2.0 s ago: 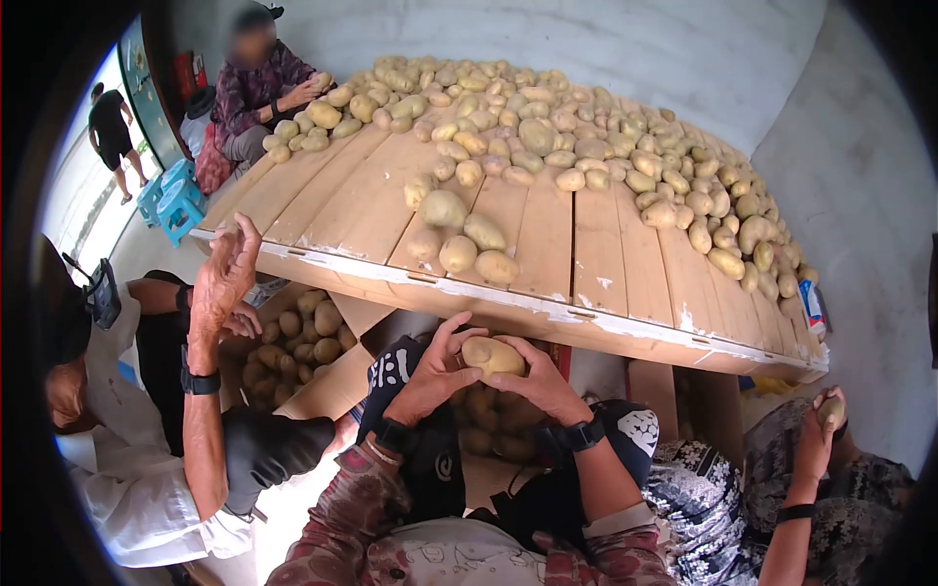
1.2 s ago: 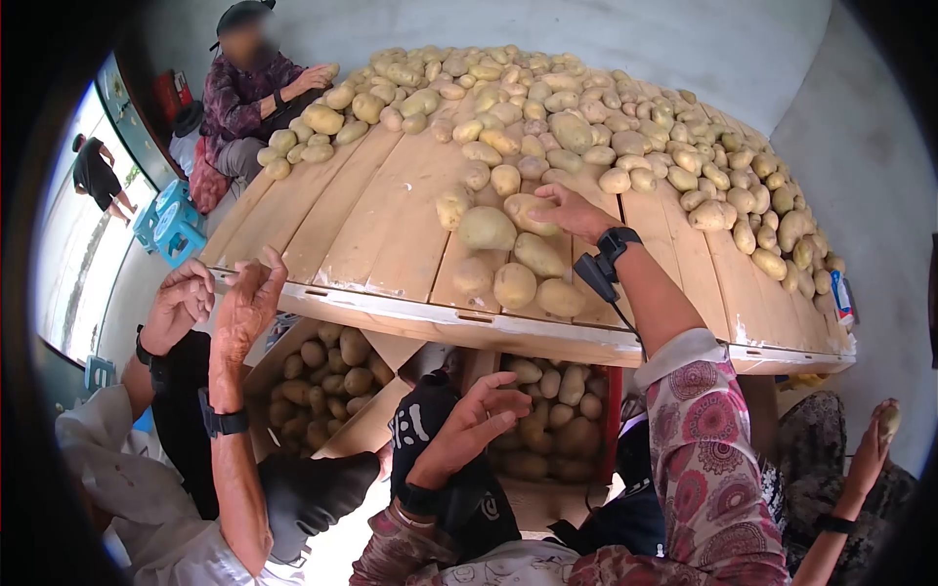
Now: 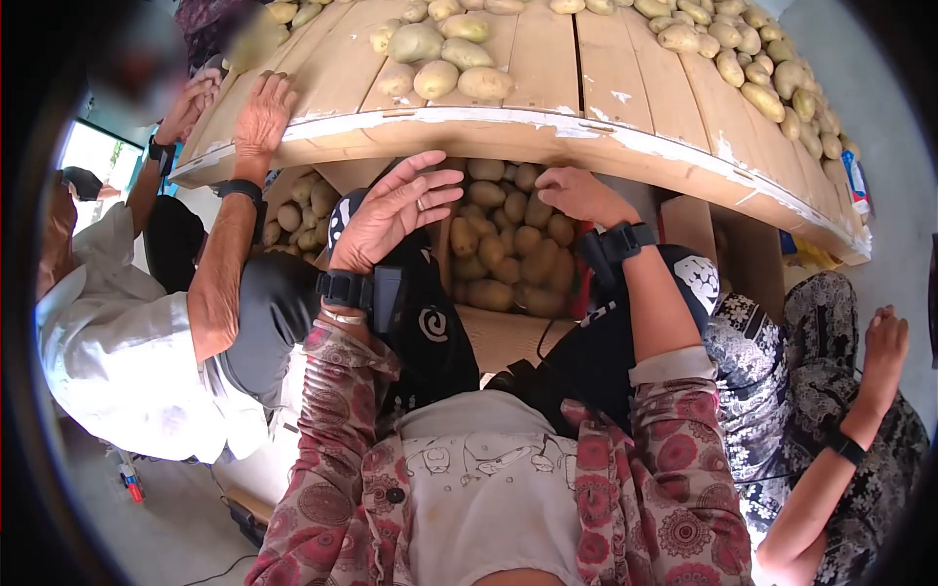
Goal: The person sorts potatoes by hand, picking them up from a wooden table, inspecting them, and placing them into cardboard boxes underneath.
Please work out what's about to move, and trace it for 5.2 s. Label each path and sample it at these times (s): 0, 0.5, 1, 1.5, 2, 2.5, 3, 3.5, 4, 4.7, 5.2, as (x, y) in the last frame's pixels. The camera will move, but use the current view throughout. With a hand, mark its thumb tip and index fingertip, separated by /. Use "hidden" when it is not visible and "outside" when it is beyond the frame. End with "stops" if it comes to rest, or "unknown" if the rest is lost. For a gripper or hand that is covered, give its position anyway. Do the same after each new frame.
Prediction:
large tan oval potato: hidden hidden hidden (496, 199) (496, 171) (495, 179) (501, 175) stops
left hand: (422, 179)/(443, 158) (409, 167)/(441, 148) (402, 167)/(436, 147) (424, 157)/(455, 147) (454, 155)/(495, 178) (459, 149)/(497, 197) (460, 148)/(499, 200) (483, 162)/(498, 149) (486, 173)/(494, 148) (483, 182)/(483, 140) (483, 187)/(485, 143)
right hand: (543, 195)/(542, 187) (529, 240)/(539, 238) (518, 264)/(525, 258) (499, 196)/(491, 178) (516, 128)/(500, 168) (520, 128)/(489, 162) (532, 122)/(490, 145) (550, 112)/(502, 132) (548, 112)/(499, 135) (538, 112)/(487, 135) (547, 114)/(490, 134)

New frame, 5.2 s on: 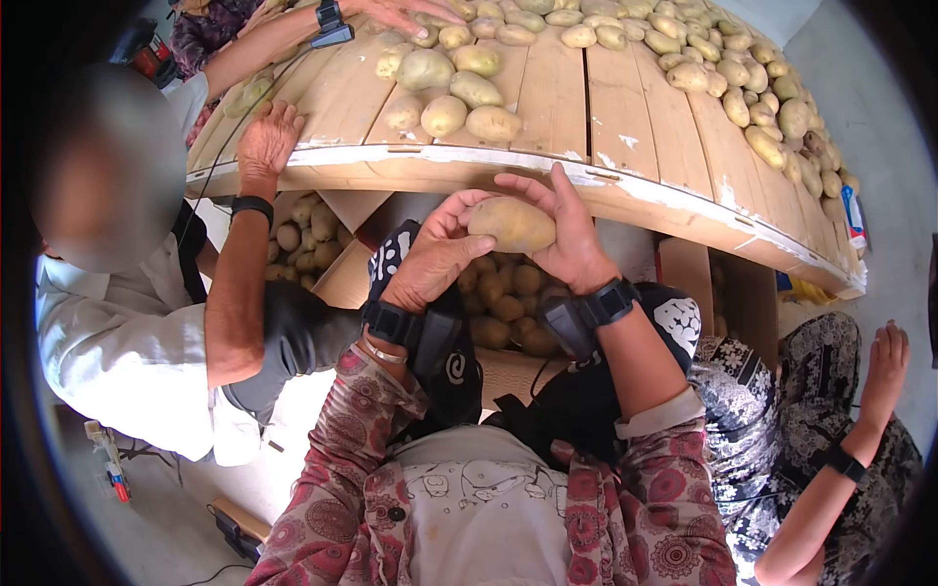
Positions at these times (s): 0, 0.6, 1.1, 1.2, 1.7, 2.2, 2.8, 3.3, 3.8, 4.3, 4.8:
large tan oval potato: (511, 224) (495, 229) (508, 215) (511, 222) (499, 230) (488, 215) (553, 95) (523, 87) stops
left hand: (491, 241)/(495, 193) (487, 237)/(493, 196) (480, 205)/(506, 197) (485, 209)/(511, 202) (484, 216)/(504, 214) (452, 190)/(486, 202) (433, 186)/(471, 193) (441, 197)/(466, 198) (412, 178)/(454, 183) (499, 266)/(493, 257) (496, 309)/(492, 269)
right hand: (557, 164)/(499, 182) (529, 184)/(478, 198) (578, 151)/(509, 160) (575, 152)/(506, 160) (534, 167)/(487, 187) (501, 239)/(491, 186) (554, 115)/(567, 91) (527, 96)/(546, 81) (577, 120)/(582, 113) (657, 162)/(636, 157) (645, 147)/(621, 145)

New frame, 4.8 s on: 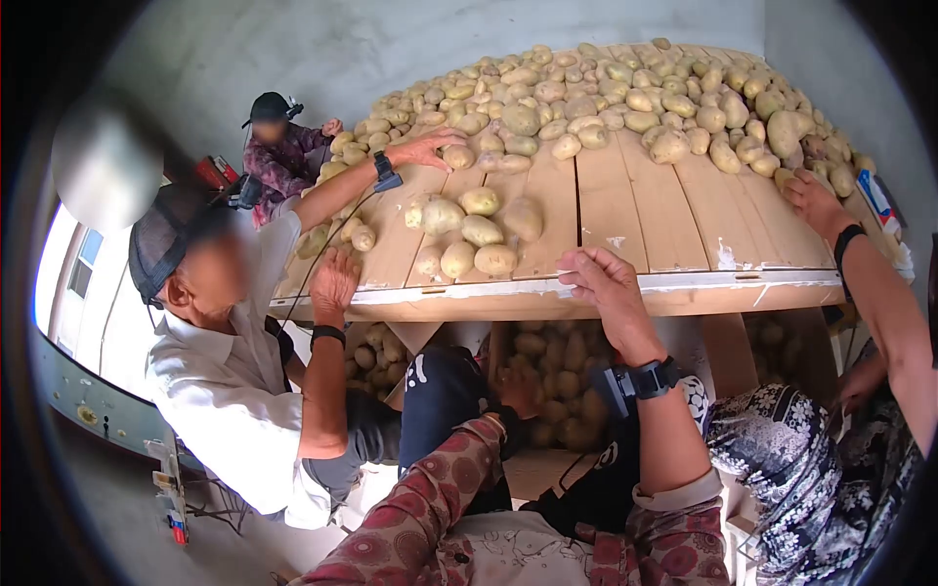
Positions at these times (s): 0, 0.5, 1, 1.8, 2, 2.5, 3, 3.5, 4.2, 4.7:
brownish oblong potato: hidden hidden hidden hidden hidden hidden hidden (494, 344) (448, 245) (500, 231)
left hand: (540, 409)/(534, 375) (546, 407)/(530, 373) (547, 402)/(533, 365) (367, 261)/(355, 237) (350, 265)/(353, 244) (350, 264)/(347, 243) (330, 281)/(328, 259) (485, 333)/(524, 324) (429, 234)/(447, 227) (485, 237)/(495, 226)
right hand: (581, 254)/(566, 258) (557, 259)/(547, 262) (550, 264)/(537, 274) (534, 276)/(539, 287) (535, 275)/(544, 288) (543, 263)/(540, 285) (507, 266)/(504, 289) (560, 183)/(531, 205) (429, 253)/(445, 211) (483, 216)/(486, 208)

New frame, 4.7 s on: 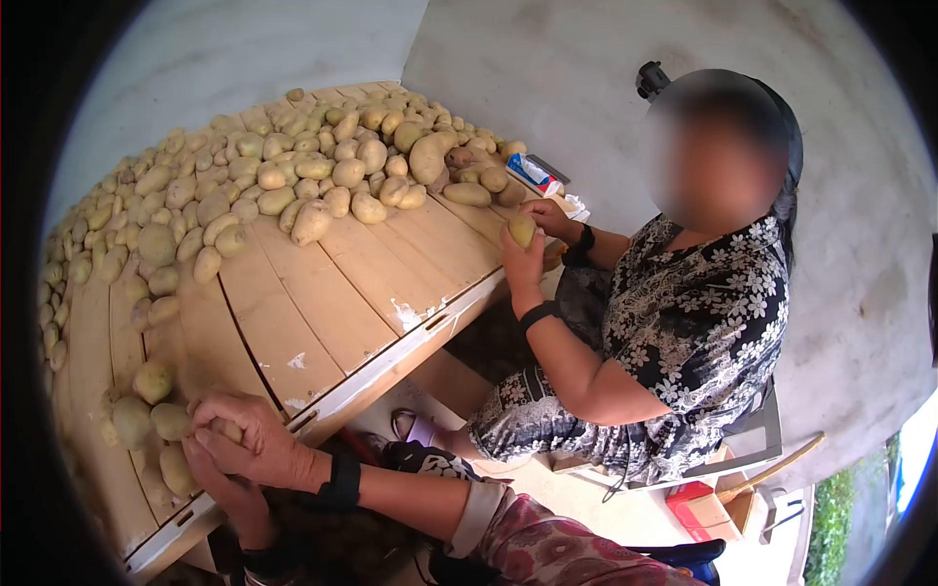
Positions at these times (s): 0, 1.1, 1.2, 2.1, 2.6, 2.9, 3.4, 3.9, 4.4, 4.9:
brownish oblong potato: (220, 434) (249, 437) (249, 437) (237, 411) (230, 415) (228, 415) (228, 416) (227, 413) (233, 427) (243, 423)
left hand: (206, 442)/(202, 419) (235, 418)/(240, 404) (233, 416)/(239, 404) (220, 424)/(203, 397) (225, 417)/(211, 392) (226, 418)/(211, 392) (222, 421)/(207, 398) (225, 421)/(208, 393) (221, 420)/(208, 399) (229, 423)/(219, 404)
right hand: (205, 441)/(200, 428) (237, 407)/(246, 405) (236, 400)/(248, 401) (243, 425)/(238, 386) (241, 431)/(227, 389) (238, 425)/(227, 386) (238, 429)/(224, 393) (239, 426)/(224, 389) (242, 437)/(222, 406) (247, 418)/(247, 401)

